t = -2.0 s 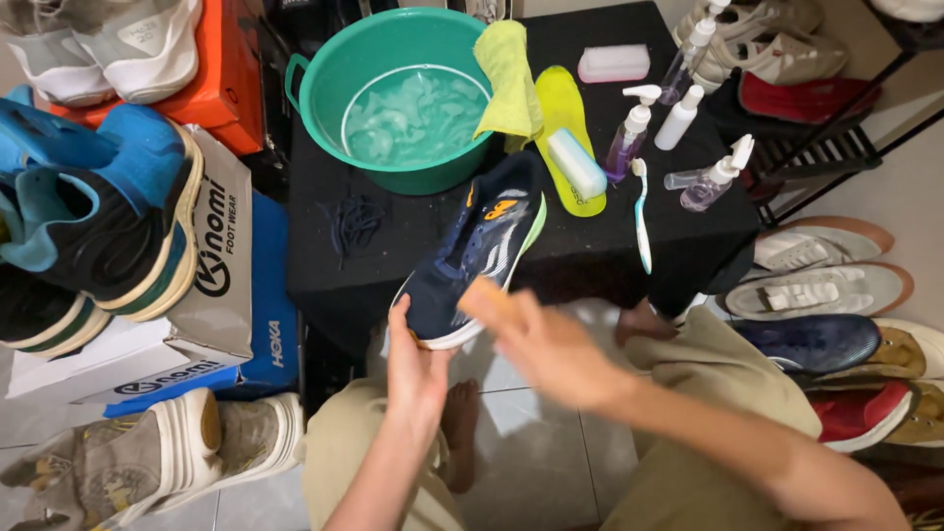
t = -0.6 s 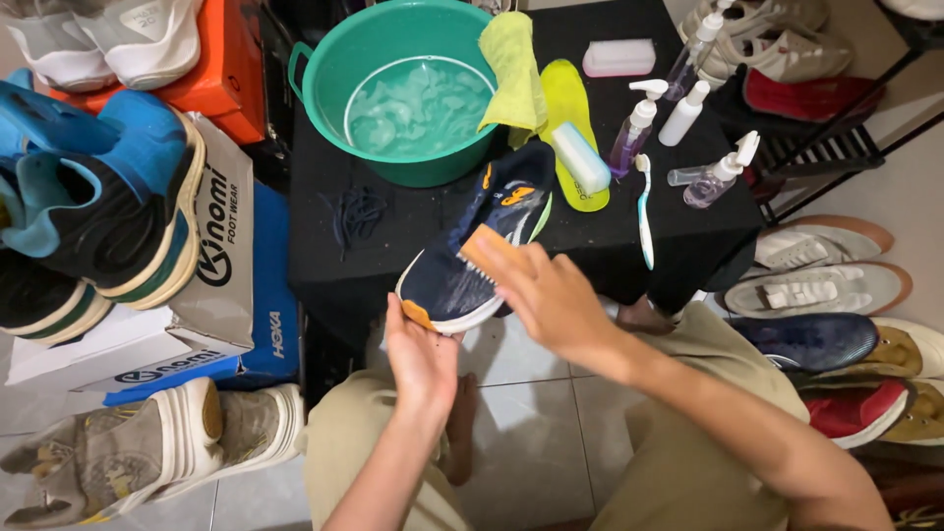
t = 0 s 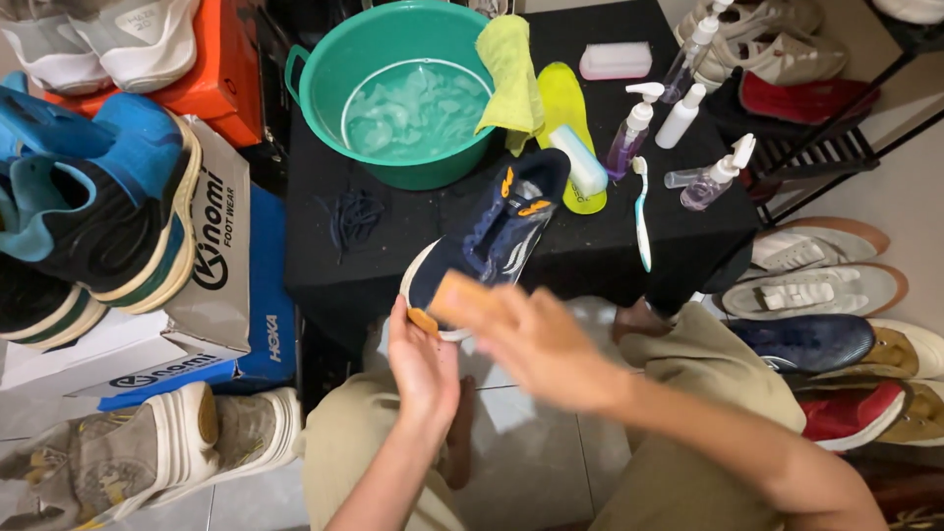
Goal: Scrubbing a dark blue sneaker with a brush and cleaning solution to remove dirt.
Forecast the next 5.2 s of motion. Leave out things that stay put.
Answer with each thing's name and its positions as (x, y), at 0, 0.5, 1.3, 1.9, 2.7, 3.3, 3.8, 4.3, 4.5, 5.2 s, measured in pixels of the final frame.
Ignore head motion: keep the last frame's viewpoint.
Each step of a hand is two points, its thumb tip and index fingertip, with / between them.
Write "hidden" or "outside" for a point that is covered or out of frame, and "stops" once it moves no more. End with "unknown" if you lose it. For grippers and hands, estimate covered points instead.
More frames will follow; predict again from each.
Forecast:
wooden scrub brush: (469, 304) (510, 263) (502, 252) (504, 253) (511, 245) (468, 322) (492, 264) (499, 259) (473, 306) (513, 276)
right hand: (479, 345)/(452, 309) (506, 295)/(480, 248) (496, 302)/(493, 278) (507, 289)/(501, 267) (505, 273)/(495, 230) (479, 364)/(458, 328) (489, 301)/(493, 269) (495, 291)/(503, 260) (481, 348)/(472, 316) (522, 302)/(517, 256)

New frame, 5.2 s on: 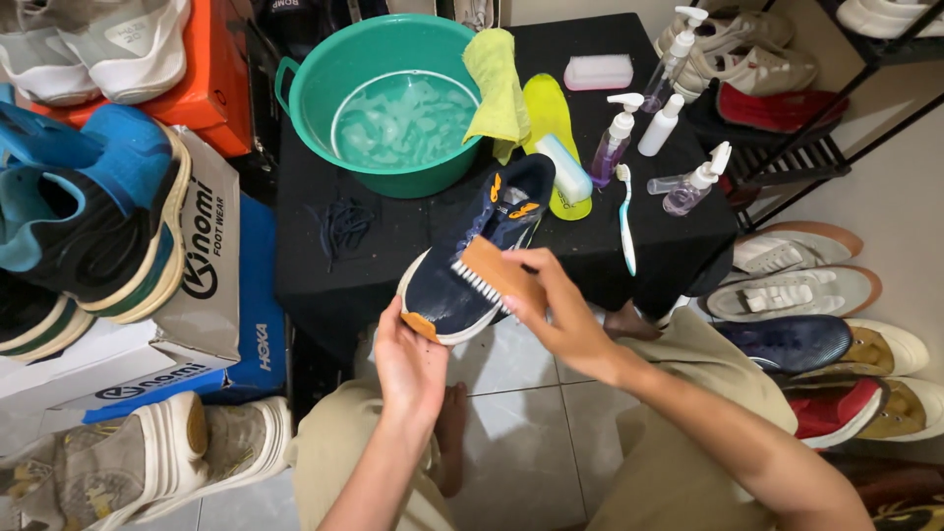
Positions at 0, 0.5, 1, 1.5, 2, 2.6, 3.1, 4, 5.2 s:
wooden scrub brush: (497, 276) (464, 332) (451, 349) (461, 317) (486, 268) (482, 281) (458, 323) (453, 331) (461, 289)
left hand: (392, 296)/(414, 284) (389, 302)/(416, 290) (392, 308)/(422, 295) (387, 307)/(418, 289) (388, 298)/(418, 280) (388, 302)/(415, 284) (391, 304)/(416, 291) (389, 294)/(417, 285) (379, 297)/(407, 263)
right hand: (506, 301)/(500, 256) (476, 367)/(462, 333) (465, 384)/(450, 348) (462, 352)/(466, 322) (483, 304)/(488, 273) (478, 311)/(489, 281) (460, 367)/(451, 331) (464, 370)/(447, 332) (465, 330)/(473, 298)

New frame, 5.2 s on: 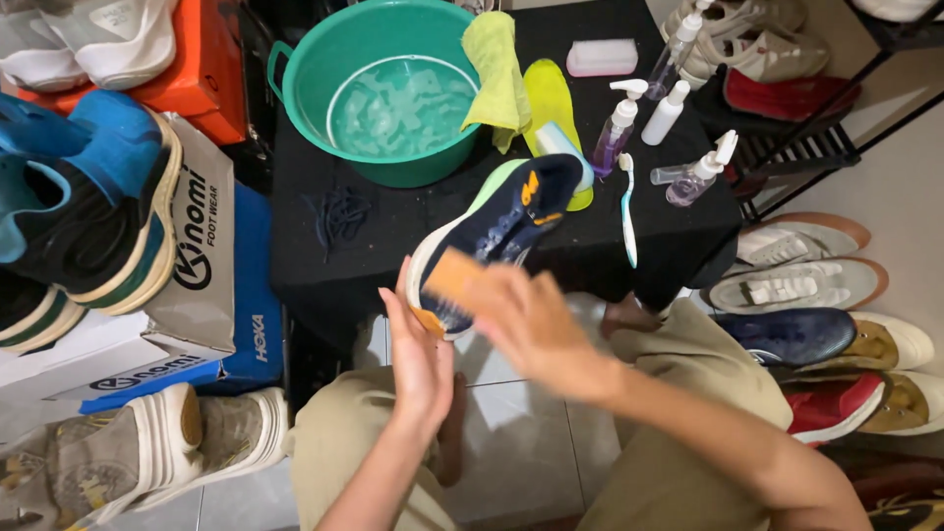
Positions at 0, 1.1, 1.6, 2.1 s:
wooden scrub brush: (465, 282) (462, 308) (482, 258) (498, 243)
right hand: (468, 324)/(476, 291) (473, 351)/(469, 319) (483, 291)/(497, 268) (495, 275)/(502, 251)

